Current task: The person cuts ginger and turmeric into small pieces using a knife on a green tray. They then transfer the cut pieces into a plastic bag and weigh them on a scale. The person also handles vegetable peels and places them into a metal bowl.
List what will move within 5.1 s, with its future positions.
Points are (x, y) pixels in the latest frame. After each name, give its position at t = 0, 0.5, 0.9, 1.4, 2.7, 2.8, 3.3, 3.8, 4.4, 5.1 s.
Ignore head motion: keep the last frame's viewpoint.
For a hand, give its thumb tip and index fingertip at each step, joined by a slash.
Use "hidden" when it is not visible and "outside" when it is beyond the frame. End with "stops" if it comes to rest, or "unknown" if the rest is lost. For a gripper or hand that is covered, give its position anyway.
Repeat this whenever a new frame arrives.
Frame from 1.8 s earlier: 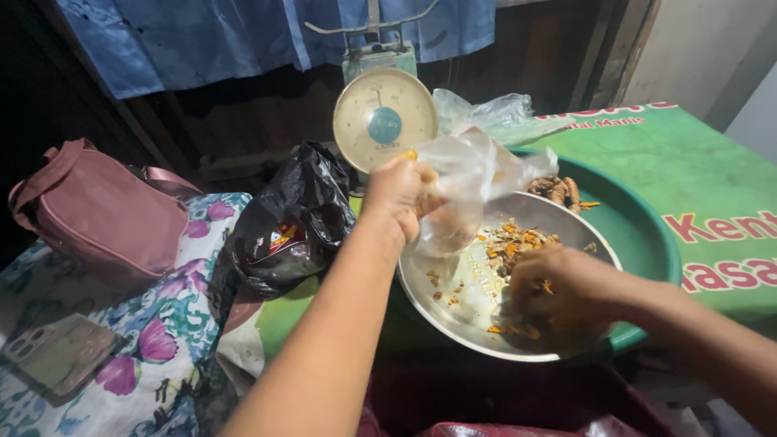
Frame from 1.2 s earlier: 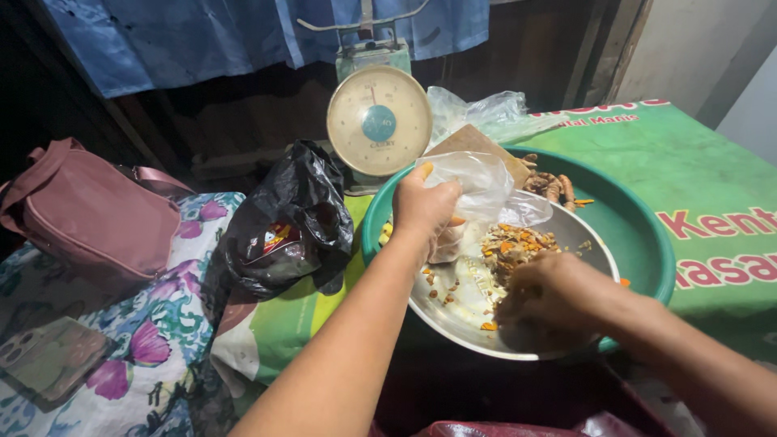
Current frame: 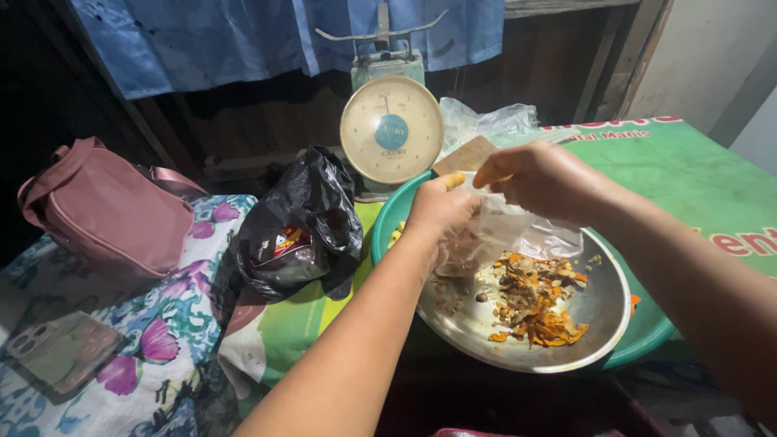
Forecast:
clear plastic bag: (492, 231) (453, 209) (458, 208) (466, 213) (487, 230) (487, 230) (464, 206) (444, 184) (451, 193) (472, 215)
ginger and turmeric peels: (535, 300) (535, 300) (534, 309) (518, 290) (529, 300) (529, 300) (529, 300) (531, 315) (538, 317) (518, 323)
left hand: (476, 202)/(472, 176) (430, 189)/(432, 174) (434, 193)/(435, 175) (447, 194)/(445, 170) (472, 202)/(461, 171) (470, 202)/(460, 172) (441, 181)/(443, 169) (408, 154)/(418, 147) (414, 164)/(420, 158) (449, 190)/(449, 180)
right hand: (497, 195)/(480, 184) (550, 212)/(534, 203) (522, 294)/(504, 269) (540, 332)/(514, 282) (491, 190)/(475, 177) (498, 191)/(470, 179) (528, 162)/(510, 154) (510, 272)/(484, 262) (460, 320)/(458, 310) (519, 340)/(506, 317)

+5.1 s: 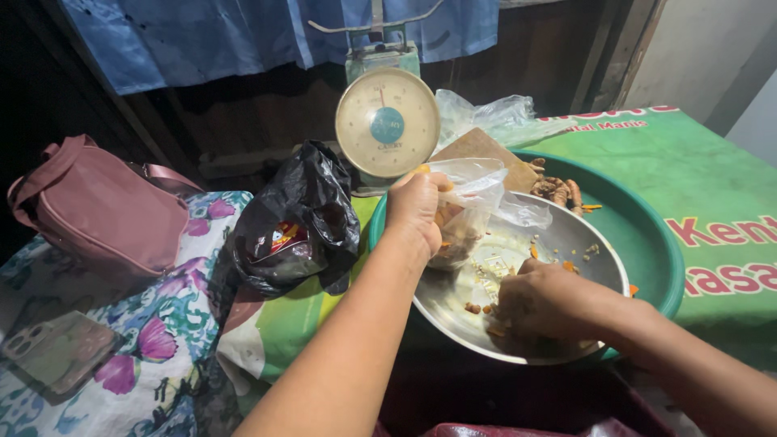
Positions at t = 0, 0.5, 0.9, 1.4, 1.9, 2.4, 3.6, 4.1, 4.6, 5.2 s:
clear plastic bag: (470, 206) (475, 209) (485, 220) (483, 221) (449, 188) (445, 187) (449, 207) (448, 209) (448, 210) (468, 214)
ginger and turmeric peels: (516, 313) (532, 194) (475, 175) (465, 239) (443, 221) (438, 220) (444, 239) (443, 241) (443, 242) (458, 246)
left hand: (447, 182)/(447, 172) (455, 188)/(441, 164) (463, 193)/(452, 166) (463, 193)/(450, 165) (421, 161)/(422, 150) (413, 154)/(416, 145) (413, 178)/(416, 168) (412, 179)/(417, 169) (414, 180)/(418, 172) (449, 192)/(447, 173)
right hand: (517, 331)/(505, 308) (538, 204)/(527, 188) (475, 166)/(466, 164) (490, 177)/(478, 173) (517, 187)/(495, 171) (521, 294)/(497, 294) (547, 298)/(524, 285) (511, 287)/(496, 289) (487, 336)/(498, 331) (523, 343)/(529, 327)

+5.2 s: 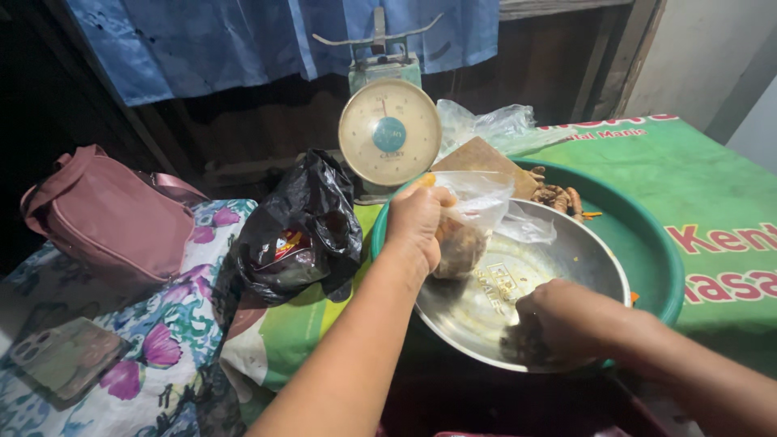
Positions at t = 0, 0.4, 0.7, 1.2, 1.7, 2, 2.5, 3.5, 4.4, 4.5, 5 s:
clear plastic bag: (469, 218) (481, 218) (488, 219) (483, 227) (454, 217) (457, 217) (462, 218) (463, 220) (480, 227) (481, 227) (470, 222)
left hand: (449, 196)/(448, 178) (463, 201)/(453, 172) (466, 203)/(457, 175) (463, 207)/(454, 179) (426, 192)/(423, 178) (430, 195)/(424, 175) (435, 197)/(432, 179) (440, 200)/(441, 186) (456, 209)/(446, 184) (457, 210)/(448, 185) (446, 205)/(439, 180)
right hand: (525, 347)/(531, 330) (538, 243)/(529, 236) (498, 173)/(489, 169) (491, 202)/(481, 196) (533, 261)/(520, 257) (517, 341)/(514, 335) (539, 313)/(520, 305) (537, 336)/(535, 332) (485, 188)/(481, 180) (482, 185)/(472, 181) (532, 277)/(525, 283)

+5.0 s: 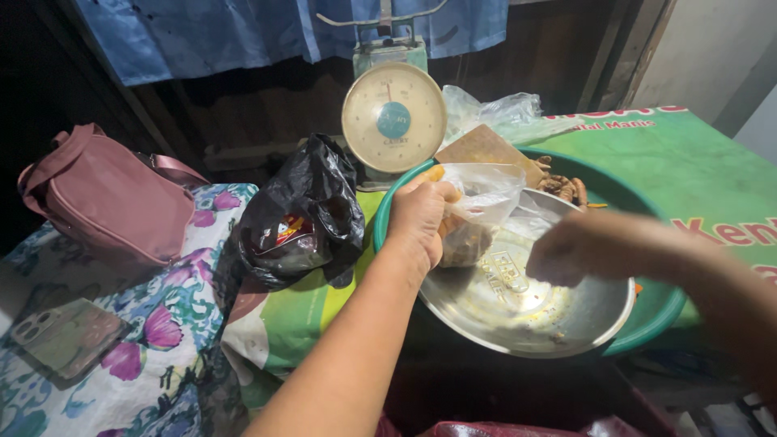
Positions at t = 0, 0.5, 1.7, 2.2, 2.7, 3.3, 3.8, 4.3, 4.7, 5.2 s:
clear plastic bag: (478, 210) (482, 211) (487, 216) (491, 219) (485, 224) (476, 222) (493, 216) (494, 217) (657, 107) (566, 159)
ginger and turmeric peels: (465, 243) (467, 242) (471, 249) (472, 250) (470, 253) (463, 254) (488, 247) (476, 254) (632, 146) (545, 218)
left hand: (454, 192)/(447, 166) (458, 193)/(450, 167) (461, 198)/(453, 172) (468, 205)/(459, 178) (462, 205)/(457, 180) (454, 207)/(443, 173) (443, 175)/(442, 148) (476, 128)/(484, 97) (476, 197)/(479, 177) (538, 128)/(537, 139)
right hand: (540, 268)/(532, 273) (545, 344)/(523, 342) (583, 331)/(572, 334) (505, 174)/(502, 162) (490, 187)/(483, 179) (525, 176)/(514, 178) (527, 154)/(522, 144) (515, 157)/(517, 135) (684, 49)/(689, 47) (594, 89)/(592, 89)

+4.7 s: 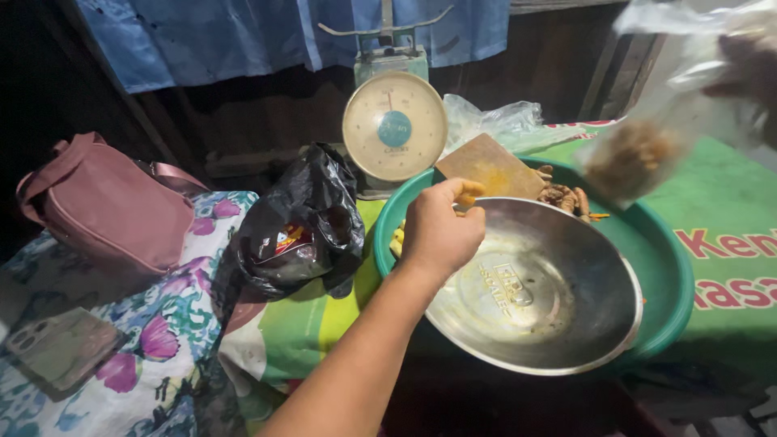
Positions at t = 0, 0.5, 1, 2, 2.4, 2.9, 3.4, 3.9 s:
clear plastic bag: (656, 121) (569, 174) (508, 246) (573, 231) (637, 177) (646, 183) (636, 225) (611, 228)
ginger and turmeric peels: (631, 159) (545, 231) (484, 266) (503, 279) (519, 279) (516, 282) (516, 286) (511, 280)
left hand: (475, 209)/(478, 189) (537, 143)/(536, 153) (466, 201)/(488, 194) (480, 210)/(493, 213) (488, 203)/(508, 206) (487, 207)/(505, 211) (485, 210)/(501, 214) (480, 205)/(497, 210)
right hand: (683, 65)/(687, 63) (593, 104)/(592, 104) (516, 201)/(509, 200) (612, 210)/(608, 203) (593, 228)/(592, 221) (602, 248)/(602, 242) (595, 250)/(591, 236) (593, 180)/(587, 178)

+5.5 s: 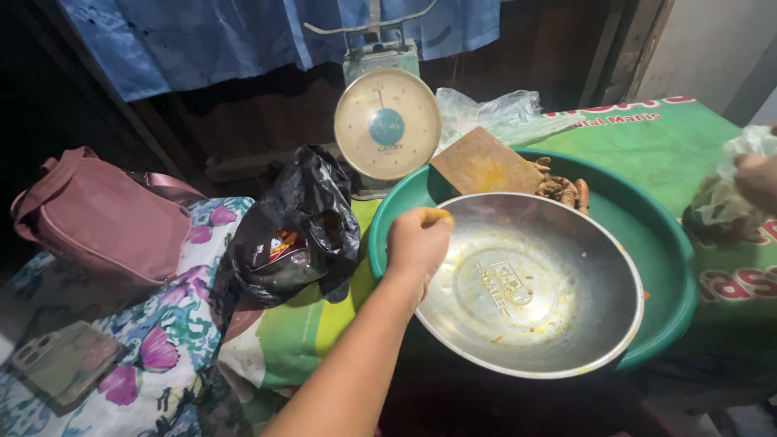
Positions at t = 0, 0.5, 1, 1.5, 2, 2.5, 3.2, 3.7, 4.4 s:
clear plastic bag: (732, 194) (755, 172) stops
metal bowl: (524, 284) (485, 276) (420, 255) (493, 206) (512, 177) (541, 170) (668, 140) (650, 136) (650, 136)
wooden cutting board: (487, 168) (487, 168) (499, 181) (559, 124) (541, 185) (561, 187) (658, 154) (637, 150) (637, 150)
small kitchen knife: hidden hidden hidden (490, 264) (490, 264) (490, 264) (490, 264) (457, 240) (490, 267)
left hand: (450, 223)/(444, 218) (382, 258)/(374, 243) (318, 261)/(316, 245) (416, 219)/(398, 199) (440, 205)/(419, 190) (460, 172)/(449, 168) (493, 241)/(489, 234) (516, 284)/(511, 259) (503, 317)/(516, 295)
right hand: (715, 140)/(732, 133) (565, 203)/(561, 219) (529, 223)/(546, 179) (611, 175)/(614, 151) (638, 143)/(627, 155) (632, 179)/(619, 196) (667, 197)/(685, 211) (586, 198)/(580, 189) (527, 279)/(519, 267)

